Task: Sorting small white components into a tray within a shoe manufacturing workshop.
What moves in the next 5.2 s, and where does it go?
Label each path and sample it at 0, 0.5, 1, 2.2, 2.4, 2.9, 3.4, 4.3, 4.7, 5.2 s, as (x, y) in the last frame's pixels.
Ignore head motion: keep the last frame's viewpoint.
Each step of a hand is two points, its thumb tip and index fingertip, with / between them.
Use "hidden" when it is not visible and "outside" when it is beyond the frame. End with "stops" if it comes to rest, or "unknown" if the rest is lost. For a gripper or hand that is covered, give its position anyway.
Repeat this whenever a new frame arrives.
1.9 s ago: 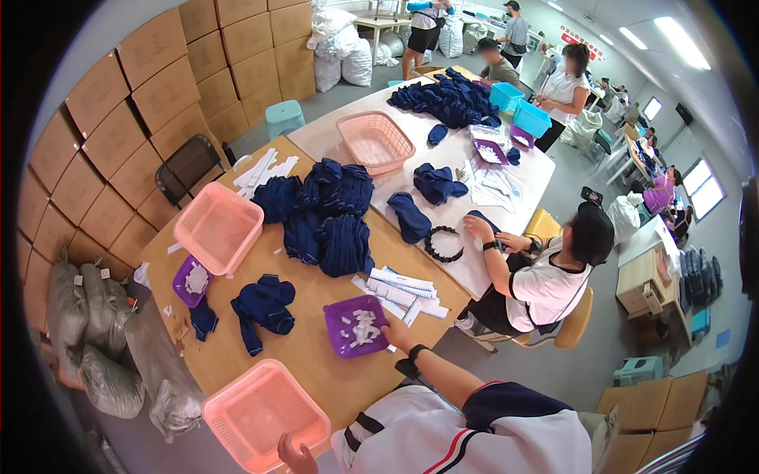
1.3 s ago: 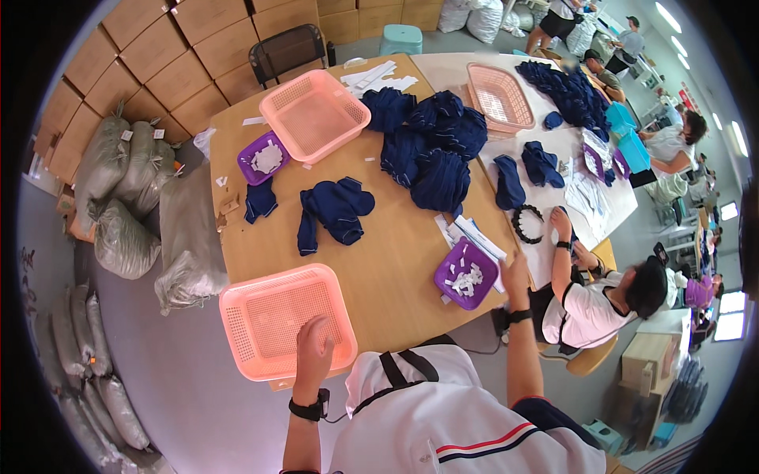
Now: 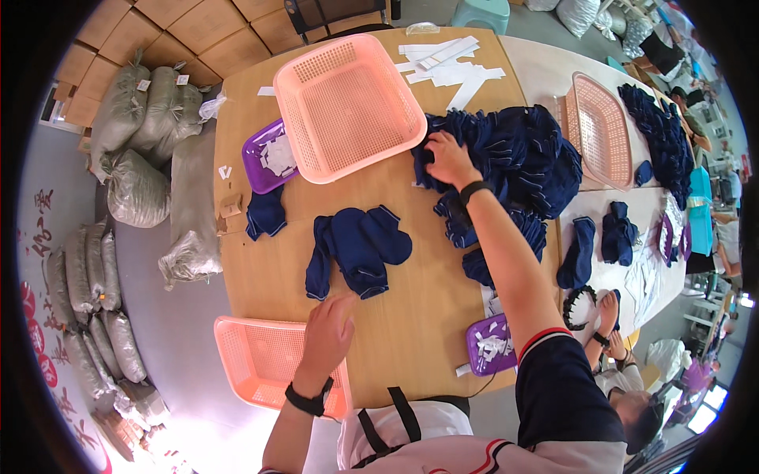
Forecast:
purple tray of small white pieces: (491, 345) (491, 345) (491, 345) (491, 345) (491, 345) (491, 345) (491, 345) (475, 359) (464, 353) (461, 345)
stack of navy socks: (446, 148) (456, 179) (396, 264) (396, 264) (396, 264) (396, 264) (396, 264) hidden hidden hidden
heap of navy socks: (536, 159) (536, 159) (551, 160) (470, 205) (485, 207) stops
stack of navy socks: (496, 237) (496, 237) (496, 237) (496, 237) (496, 237) (478, 301) (430, 271) (396, 225) stops
single navy sock: hidden hidden hidden hidden hidden hidden hidden (452, 287) (457, 291) (404, 294)
left hand: (348, 321)/(351, 298) (340, 285)/(336, 264) (384, 277)/(333, 248) (372, 264)/(335, 253) (444, 301)/(409, 281) (477, 314)/(453, 279) (401, 318)/(360, 279) (436, 323)/(436, 306) (448, 327)/(454, 305) (406, 328)/(400, 290)
right hand: (431, 166)/(428, 146) (471, 174)/(473, 168) (502, 141)/(526, 124) (498, 246)/(514, 219) (536, 269)/(562, 257) (485, 301)/(519, 274) (417, 293)/(485, 231) (501, 359)/(518, 352) (487, 367)/(489, 361) (485, 359)/(487, 353)

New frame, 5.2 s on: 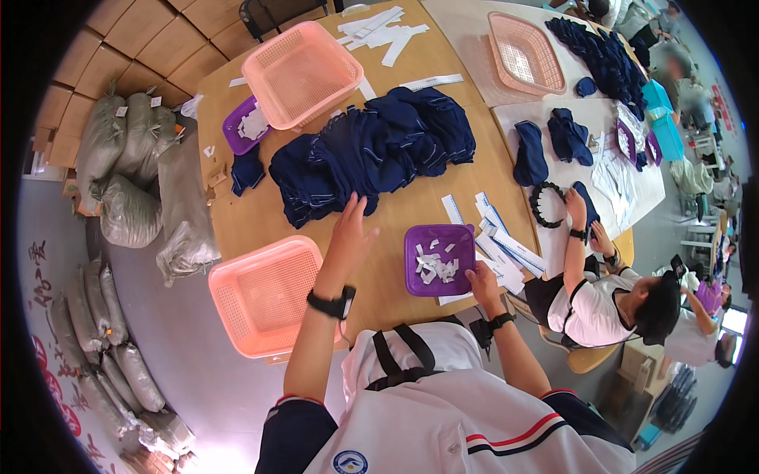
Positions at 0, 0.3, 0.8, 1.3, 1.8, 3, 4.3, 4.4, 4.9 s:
purple tray of small white pieces: (439, 260) (439, 248) (445, 247) (467, 231) (411, 250) stops
pink plastic basket: (273, 296) (275, 297) (271, 285) (257, 268) stops
bunch of white paper strips: (504, 244) (504, 244) (504, 244) (504, 244) (504, 244) (509, 241) (511, 226) stops
left hand: (374, 232)/(361, 198) (338, 333)/(309, 301) (320, 323)/(323, 317) (301, 306)/(305, 298) (314, 321)/(306, 301) (315, 323)/(308, 303) (323, 330)/(317, 313) (323, 329)/(317, 312) (323, 325)/(315, 307)
right hand: (467, 270)/(468, 265) (467, 263)/(468, 257) (472, 262)/(474, 249) (490, 247)/(490, 238) (460, 307)/(463, 288) (454, 240)/(469, 219) (479, 260)/(486, 234) (477, 255)/(487, 230) (463, 239)/(474, 215)

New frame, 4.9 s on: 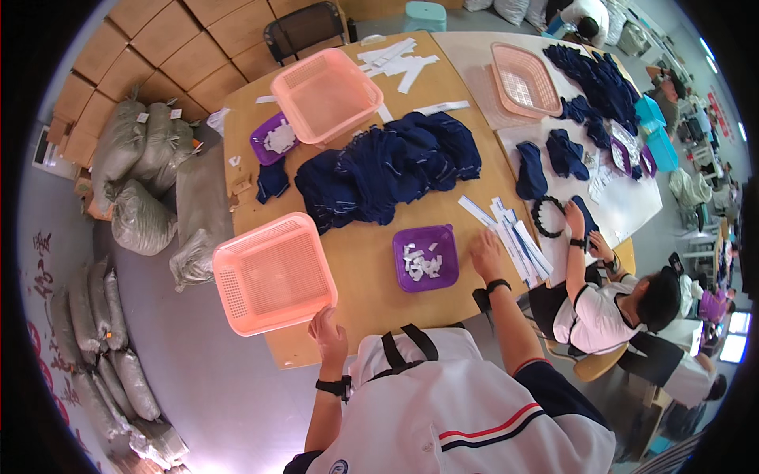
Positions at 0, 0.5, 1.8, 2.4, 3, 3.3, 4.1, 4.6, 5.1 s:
left hand: (338, 327)/(332, 309) (330, 329)/(325, 310) (338, 331)/(333, 313) (354, 322)/(350, 303) (381, 349)/(377, 346) (378, 354)/(373, 357) (522, 375)/(520, 374) (572, 392)/(576, 393) (592, 409)/(594, 406)
right hand: (471, 252)/(480, 230) (467, 237)/(482, 219) (501, 251)/(502, 249) (445, 281)/(445, 277) (387, 345)/(387, 343) (390, 368)/(391, 366) (525, 387)/(524, 384) (573, 398)/(566, 398) (598, 415)/(589, 415)

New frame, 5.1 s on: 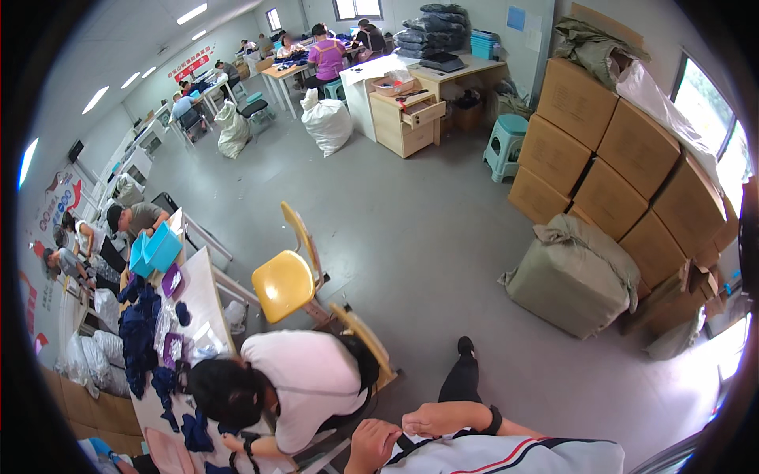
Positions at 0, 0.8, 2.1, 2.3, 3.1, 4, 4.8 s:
left hand: (402, 433)/(396, 434) (459, 214)/(453, 214) (357, 70)/(356, 75) (347, 64)/(343, 72) (326, 57)/(327, 62) (322, 14)/(319, 12) (336, 28)/(325, 30)
right hand: (407, 429)/(413, 434) (461, 213)/(465, 216) (358, 74)/(358, 75) (347, 68)/(346, 70) (374, 50)/(374, 53) (343, 68)/(342, 72) (345, 83)/(350, 90)

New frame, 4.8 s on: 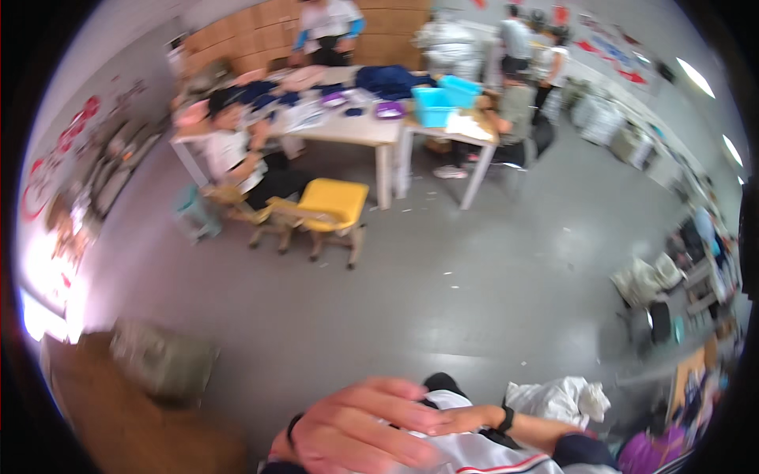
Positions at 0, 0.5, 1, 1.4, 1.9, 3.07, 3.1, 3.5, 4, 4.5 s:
left hand: outside/(383, 458) (328, 307)/(338, 304) (294, 286)/(299, 278) (219, 275)/(224, 269) (178, 264)/(182, 259) (141, 219)/(144, 218) (139, 217)/(142, 216) (135, 196)/(136, 194) (148, 176)/(149, 176) (151, 172)/(154, 174)
right hand: (428, 436)/(402, 427) (358, 332)/(344, 337) (311, 276)/(307, 287) (244, 261)/(237, 268) (192, 242)/(190, 247) (156, 198)/(158, 200) (154, 197)/(156, 200) (152, 185)/(153, 187) (156, 167)/(157, 167) (159, 167)/(159, 164)

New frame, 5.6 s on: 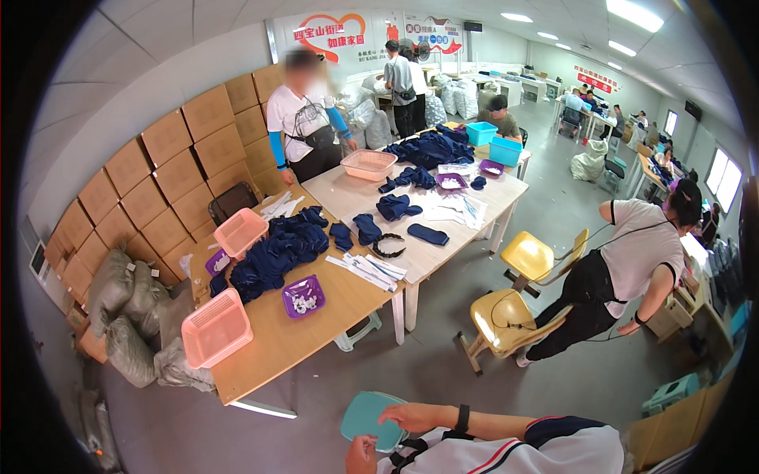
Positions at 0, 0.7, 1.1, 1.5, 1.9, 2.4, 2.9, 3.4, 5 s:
left hand: (373, 441)/(371, 439) (380, 440)/(380, 439) (382, 441)/(380, 440) (375, 443)/(375, 443) (377, 445)/(375, 445) (386, 446)/(382, 446) (386, 443)/(382, 443) (385, 449)/(383, 448) (379, 456)/(377, 452)
right hand: (398, 422)/(382, 423) (404, 422)/(386, 423) (405, 421)/(389, 422) (405, 419)/(389, 417) (407, 421)/(389, 413) (408, 426)/(396, 425) outside outside (436, 446)/(424, 448)

